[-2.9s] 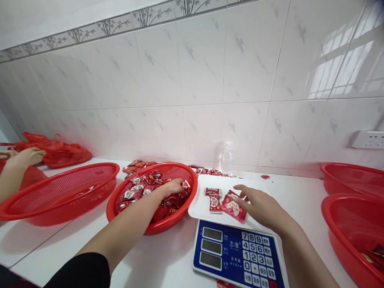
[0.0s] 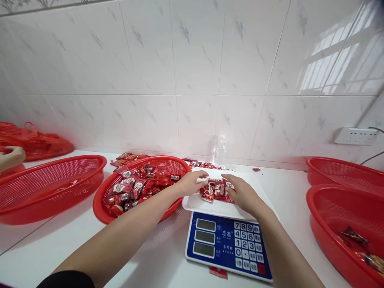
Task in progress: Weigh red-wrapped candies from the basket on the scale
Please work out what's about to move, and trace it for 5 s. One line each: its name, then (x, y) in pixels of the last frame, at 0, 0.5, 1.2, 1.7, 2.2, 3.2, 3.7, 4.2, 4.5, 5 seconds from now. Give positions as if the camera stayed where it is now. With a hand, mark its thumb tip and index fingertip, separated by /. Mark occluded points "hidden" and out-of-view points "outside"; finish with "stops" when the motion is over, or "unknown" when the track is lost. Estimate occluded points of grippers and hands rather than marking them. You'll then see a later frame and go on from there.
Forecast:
handful of red-wrapped candies: (214, 190) (212, 191) (212, 191) (222, 195) (220, 192) (221, 192) (222, 191) (223, 190) (220, 188) (224, 195)
large pink-red candy packet: (229, 195) (232, 196) (232, 196) (232, 196) (231, 196) (238, 201) (250, 208) stops
left hand: (207, 182)/(209, 176) (177, 197)/(181, 189) (190, 163)/(191, 161) (227, 189)/(223, 183) (221, 195)/(215, 179) (219, 195)/(216, 179) (227, 204)/(218, 176) (224, 198)/(217, 186) (222, 190)/(216, 175) (242, 193)/(230, 181)
right hand: (229, 187)/(222, 176) (231, 186)/(227, 175) (239, 181)/(235, 170) (237, 185)/(232, 174) (229, 187)/(226, 179) (235, 189)/(226, 179) (238, 183)/(230, 172) stops

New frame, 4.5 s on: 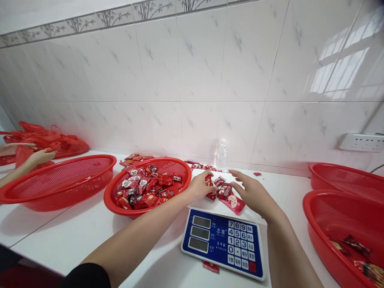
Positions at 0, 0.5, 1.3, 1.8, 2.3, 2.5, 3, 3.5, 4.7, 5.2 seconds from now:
handful of red-wrapped candies: (216, 187) (220, 195) (219, 190) (204, 170) (116, 154) (48, 167) (58, 175) hidden (77, 182) (77, 182)
large pink-red candy packet: (234, 202) (234, 202) (234, 202) (234, 202) (234, 202) (234, 202) (234, 202) (234, 202) (225, 190) hidden
left hand: (219, 189)/(213, 176) (238, 194)/(228, 182) (228, 182)/(222, 179) (214, 159)/(208, 160) (131, 154)/(127, 150) (91, 164)/(88, 163) (89, 169)/(83, 172) (121, 157)/(116, 158) (228, 198)/(223, 189) unknown
right hand: (233, 182)/(228, 172) (234, 183)/(229, 172) (236, 183)/(232, 173) (231, 186)/(228, 177) (226, 192)/(224, 183) (223, 196)/(221, 186) (214, 202)/(212, 190) (221, 194)/(220, 184) (236, 185)/(232, 175) (232, 190)/(229, 181)

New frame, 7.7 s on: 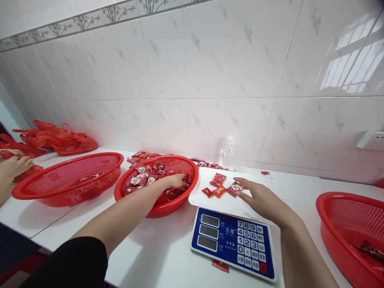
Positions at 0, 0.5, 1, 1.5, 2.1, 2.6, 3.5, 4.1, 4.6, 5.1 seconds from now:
small bunch of mixed wrapped candies: hidden hidden hidden (184, 189) (208, 167) (223, 189) (218, 192) (230, 191) (220, 190) hidden
red candy bar with white label: hidden hidden hidden hidden hidden (218, 204) (218, 204) (218, 204) (215, 198) (218, 186)
right hand: (237, 190)/(233, 179) (236, 191)/(233, 180) (237, 190)/(233, 180) (236, 191)/(232, 181) (237, 191)/(233, 180) (236, 192)/(231, 180) (223, 188)/(216, 185) (237, 190)/(233, 184) (220, 199)/(217, 200) (219, 190)/(214, 184)

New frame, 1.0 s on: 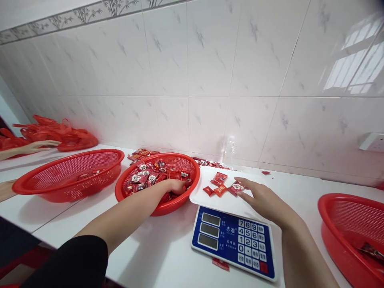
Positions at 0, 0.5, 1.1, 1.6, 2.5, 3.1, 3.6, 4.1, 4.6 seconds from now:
small bunch of mixed wrapped candies: hidden (185, 188) (210, 166) (225, 188) (220, 191) (231, 190) (221, 189) hidden hidden
red candy bar with white label: hidden hidden hidden (219, 202) (219, 202) (219, 202) (217, 197) (220, 185) (229, 191)
right hand: (239, 190)/(235, 179) (238, 191)/(234, 180) (239, 190)/(235, 179) (238, 191)/(233, 179) (225, 187)/(218, 184) (239, 190)/(234, 183) (221, 198)/(218, 199) (221, 189)/(216, 183) (236, 190)/(227, 171)

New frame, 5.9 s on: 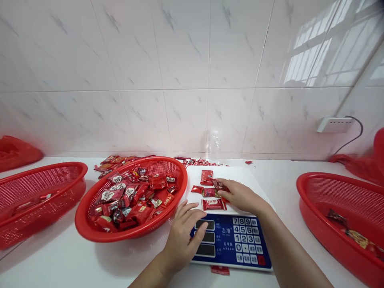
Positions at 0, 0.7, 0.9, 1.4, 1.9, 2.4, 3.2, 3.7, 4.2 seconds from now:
few small red candy packets: (206, 179) (206, 179) (206, 179) (206, 179) (205, 180) (202, 179) (237, 170) (267, 197) (312, 237)
small bunch of mixed wrapped candies: (215, 190) (210, 188) (213, 181) (224, 178) (228, 194) stops
red candy bar with white label: (214, 205) (214, 205) (214, 205) (214, 205) (212, 182) hidden hidden hidden hidden
right hand: (220, 190)/(216, 178) (206, 193)/(207, 183) (211, 181)/(214, 180) (222, 169)/(223, 171) (212, 172)/(212, 168) (191, 192)/(194, 177) (236, 165)/(230, 165) (303, 198)/(300, 190) (281, 188)/(287, 185)

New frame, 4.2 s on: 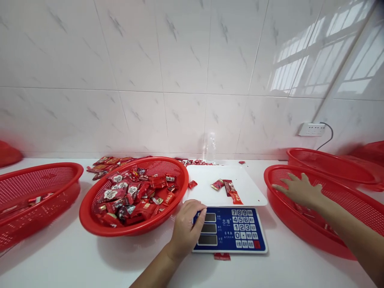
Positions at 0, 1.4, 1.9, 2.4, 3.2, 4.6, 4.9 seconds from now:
small bunch of mixed wrapped candies: (227, 189) (204, 185) (252, 170) hidden hidden hidden hidden
left hand: (204, 213)/(208, 211) (206, 217)/(210, 216) (205, 218)/(209, 218) (205, 218)/(210, 218) (210, 217)/(213, 209) (149, 197)/(144, 183) (161, 196)/(164, 190)
right hand: (272, 183)/(276, 180) (202, 188)/(205, 187) (250, 172)/(251, 171) unknown

